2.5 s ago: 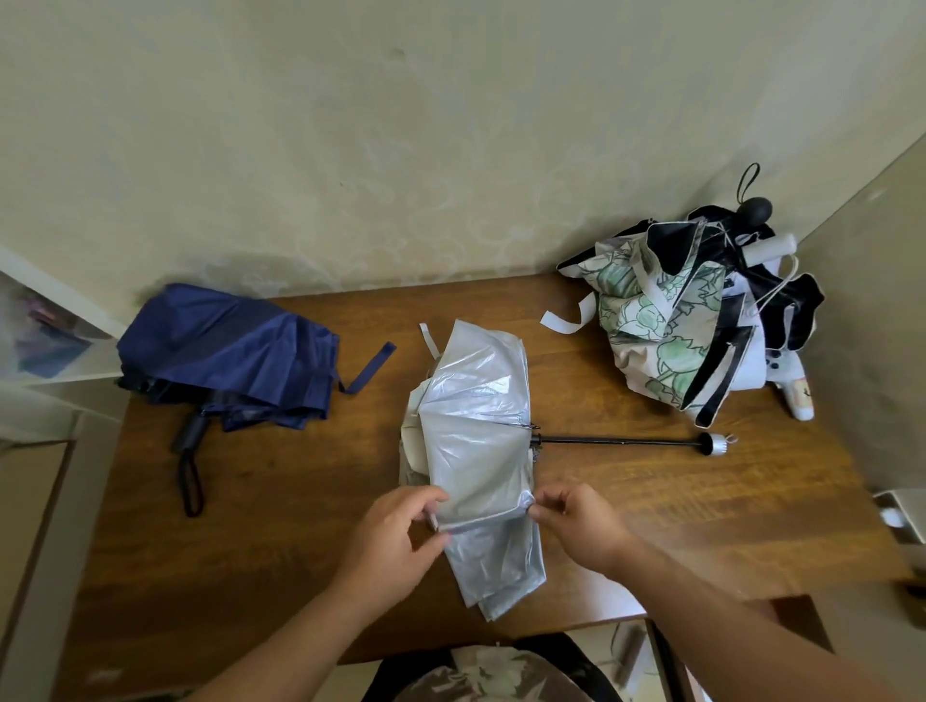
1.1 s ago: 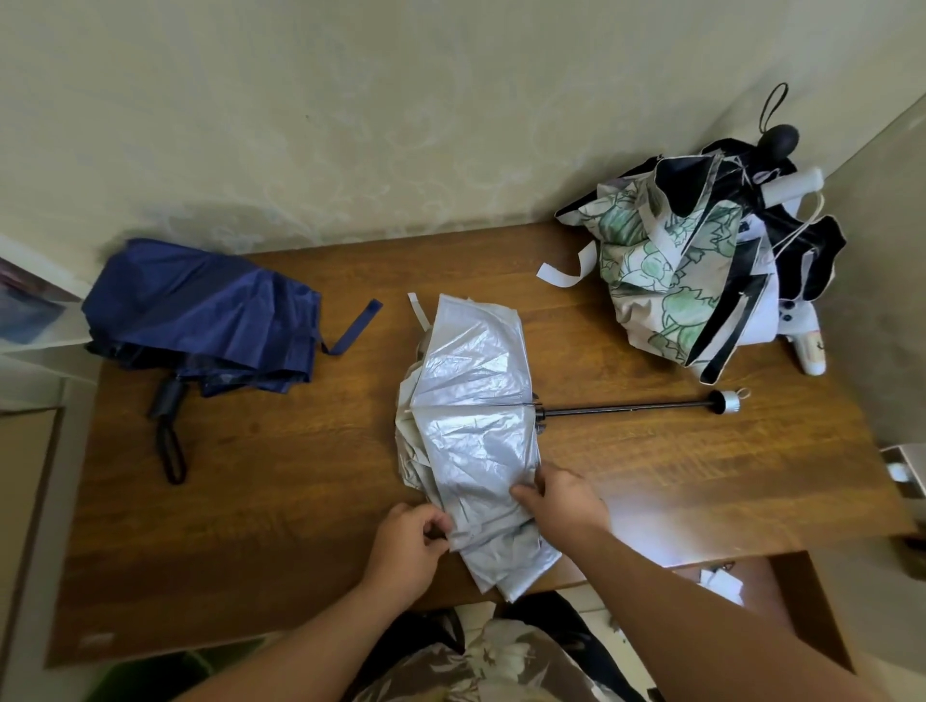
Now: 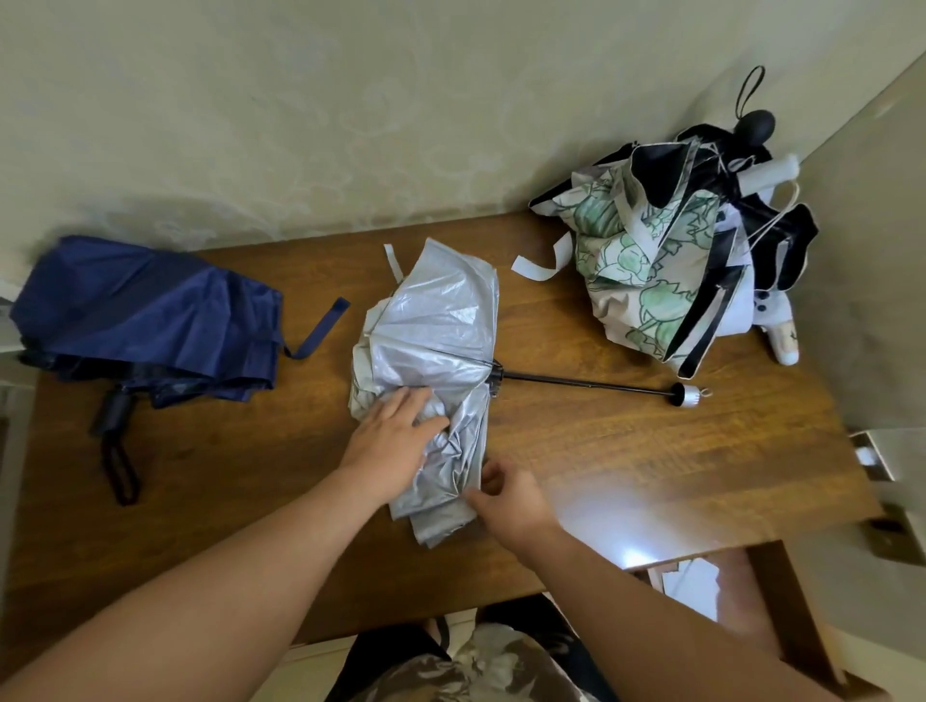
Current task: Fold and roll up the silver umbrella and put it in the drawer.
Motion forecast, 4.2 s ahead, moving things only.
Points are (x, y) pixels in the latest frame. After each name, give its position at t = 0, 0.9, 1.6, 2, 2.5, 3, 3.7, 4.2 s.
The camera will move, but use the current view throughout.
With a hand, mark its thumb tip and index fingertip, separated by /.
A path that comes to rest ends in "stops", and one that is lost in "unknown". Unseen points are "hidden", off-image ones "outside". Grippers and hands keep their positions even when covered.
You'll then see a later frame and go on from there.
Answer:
left hand: (424, 446)/(450, 402) (434, 525)/(452, 477) (440, 565)/(464, 514) (426, 450)/(458, 408) (442, 489)/(456, 422) (450, 492)/(432, 410) (444, 500)/(443, 439) (459, 464)/(444, 433)
right hand: (463, 490)/(476, 479) (452, 492)/(465, 505) (473, 500)/(454, 464) (488, 505)/(451, 475) (454, 444)/(448, 426) (463, 467)/(457, 413) (491, 485)/(463, 443) (472, 311)/(494, 293)

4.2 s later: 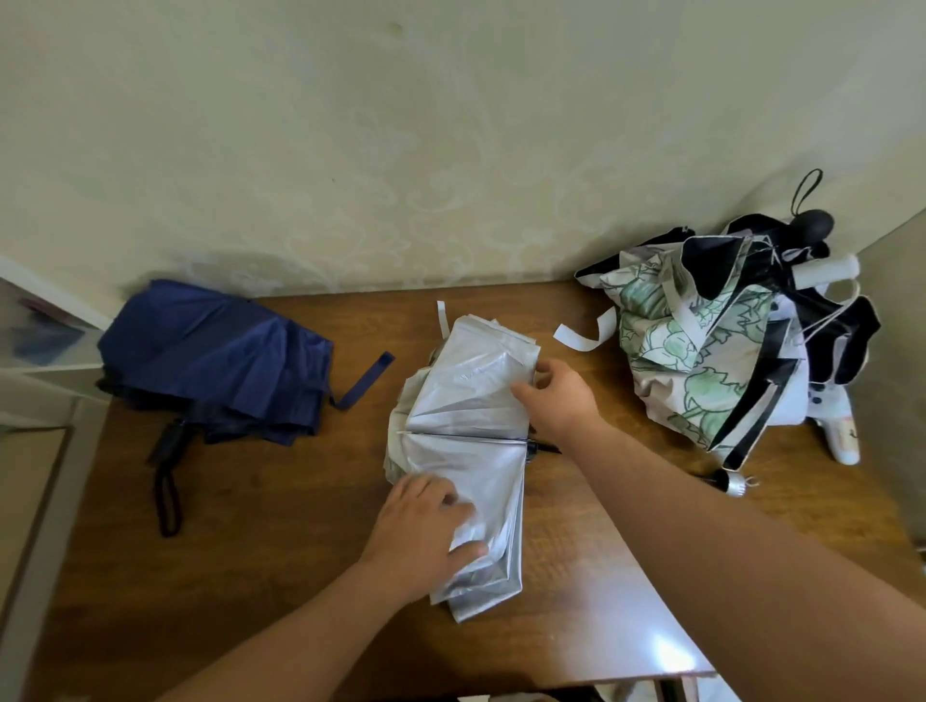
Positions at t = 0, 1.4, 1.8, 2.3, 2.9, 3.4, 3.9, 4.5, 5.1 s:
silver folding umbrella: (466, 452) (463, 462) (462, 463) (463, 467) (471, 477) (471, 482) (470, 482) (469, 485) (460, 451)
left hand: (487, 538)/(474, 501) (423, 525)/(427, 497) (413, 543)/(408, 512) (418, 548)/(404, 517) (433, 573)/(432, 575) (443, 591)/(456, 575) (460, 543)/(497, 501) (479, 634)/(487, 534) (463, 564)/(470, 465)
right hand: (512, 381)/(534, 363) (498, 511)/(497, 523) (496, 531)/(500, 545) (496, 536)/(491, 531) (512, 561)/(516, 573) (506, 551)/(526, 571) (502, 567)/(525, 572) (501, 568)/(500, 526) (475, 562)/(486, 474)

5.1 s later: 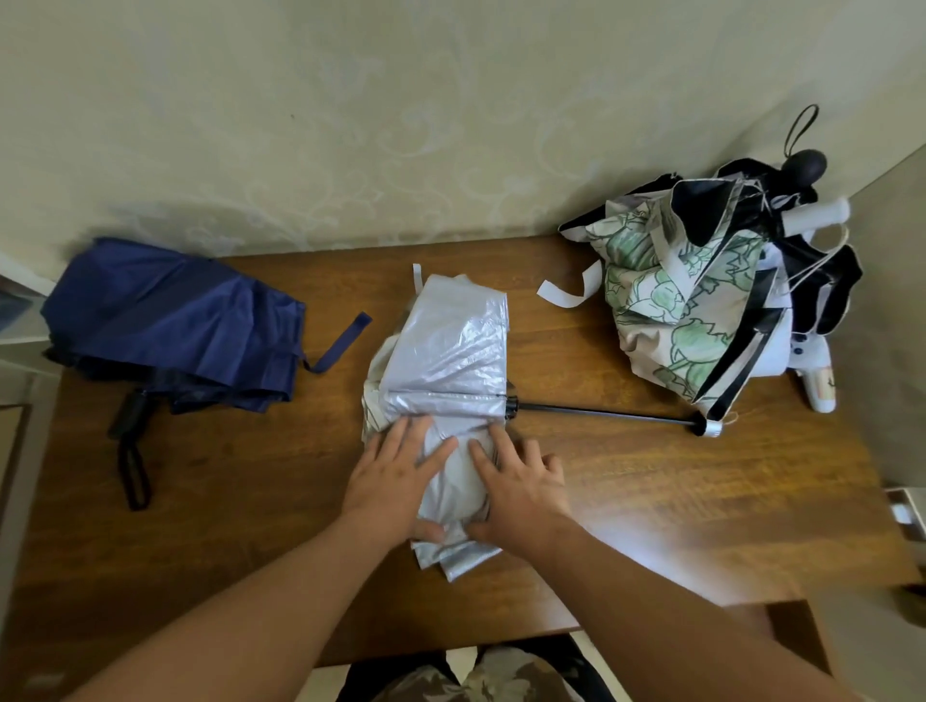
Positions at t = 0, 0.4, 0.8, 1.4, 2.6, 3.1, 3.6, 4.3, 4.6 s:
silver folding umbrella: (444, 412) (441, 408) (440, 407) (440, 408) (445, 411) (450, 429) (443, 431) stops
left hand: (450, 525)/(455, 427) (439, 521)/(447, 426) (440, 522)/(448, 428) (452, 484)/(450, 422) (406, 346)/(408, 332) (431, 386)/(427, 347) (407, 442)/(381, 403) (414, 485)/(411, 496) (414, 492)/(410, 510)
right hand: (462, 522)/(472, 435) (461, 520)/(459, 463) (454, 496)/(462, 435) (458, 502)/(469, 436) (477, 337)/(486, 344) (496, 428)/(492, 420) (486, 441)/(489, 452) (476, 487)/(491, 488) (481, 496)/(482, 494)

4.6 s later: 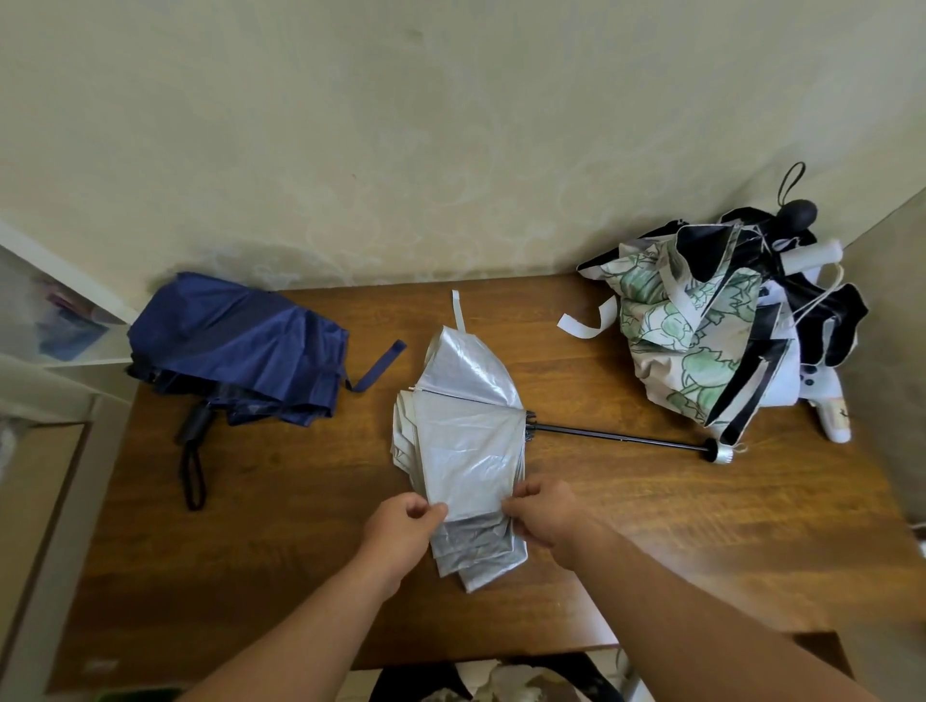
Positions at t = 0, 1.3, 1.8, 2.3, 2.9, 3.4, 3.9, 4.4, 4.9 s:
silver folding umbrella: (466, 443) (465, 449) (466, 447) (465, 449) (468, 452) (470, 466) (466, 472) (467, 481) (467, 487)
left hand: (443, 501)/(439, 518) (466, 463)/(487, 428) (486, 508)/(482, 454) (483, 525)/(458, 458) (481, 527)/(465, 461) (435, 440)/(410, 417) (431, 441)/(430, 471) (431, 476)/(428, 489) (437, 486)/(423, 491)
right hand: (505, 508)/(506, 507) (493, 510)/(508, 523) (491, 475)/(482, 458) (509, 495)/(492, 459) (482, 373)/(504, 358) (490, 442)/(496, 434) (487, 450)/(495, 461) (481, 457)/(489, 468) (491, 475)/(501, 485)

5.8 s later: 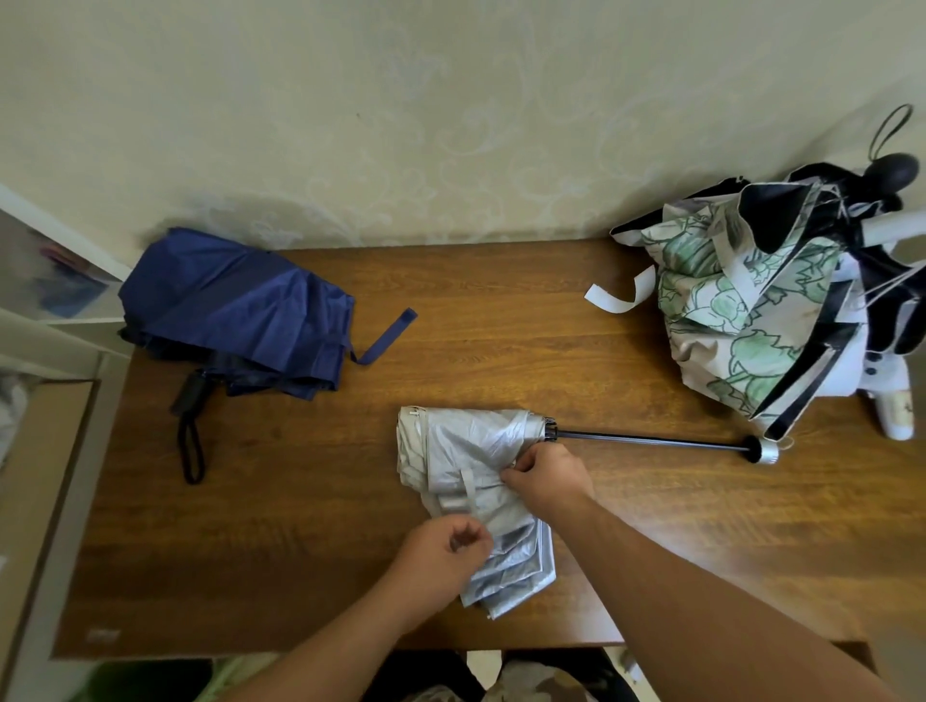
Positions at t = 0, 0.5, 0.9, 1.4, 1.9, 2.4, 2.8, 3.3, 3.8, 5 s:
silver folding umbrella: (476, 472) (481, 475) (480, 473) (479, 478) (482, 491) (486, 501) (487, 501) (489, 506) (486, 519) (457, 292)
left hand: (491, 540)/(495, 548) (474, 446)/(483, 425) (480, 492)/(490, 452) (486, 541)/(500, 492) (486, 599)/(509, 544) (481, 472)/(480, 425) (473, 487)/(465, 442) (474, 504)/(461, 453) (445, 498)/(444, 485) (296, 455)/(344, 126)
right hand: (504, 471)/(517, 477) (507, 476)/(518, 482) (525, 473)/(530, 479) (492, 450)/(493, 414) (503, 474)/(504, 428) (503, 489)/(508, 434) (504, 482)/(510, 423) (512, 492)/(513, 452) (521, 497)/(516, 475) (560, 312)/(598, 271)

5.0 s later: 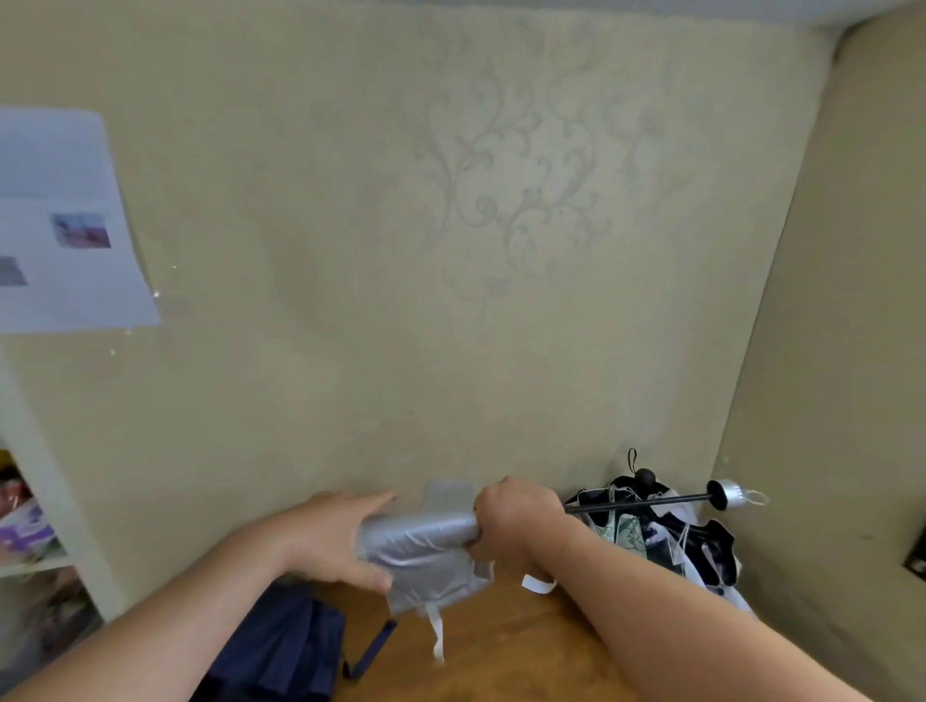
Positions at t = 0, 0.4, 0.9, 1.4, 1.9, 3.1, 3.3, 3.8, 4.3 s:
silver folding umbrella: (441, 538) (475, 498) (464, 505) (450, 509) (430, 504) (420, 527) (416, 524) (410, 508) (413, 500)
left hand: (398, 591)/(401, 489) (456, 512)/(454, 496) (425, 511)/(410, 499) (384, 531)/(376, 514) (389, 536)/(384, 513) (388, 542)/(376, 526) (383, 529)/(361, 517) (370, 527)/(365, 517) (377, 535)/(364, 521)
right hand: (481, 545)/(491, 527) (504, 508)/(521, 491) (509, 513)/(530, 496) (487, 517)/(508, 494) (445, 501)/(444, 470) (459, 549)/(468, 534) (459, 539)/(464, 525) (394, 526)/(405, 496) (456, 500)/(469, 494)

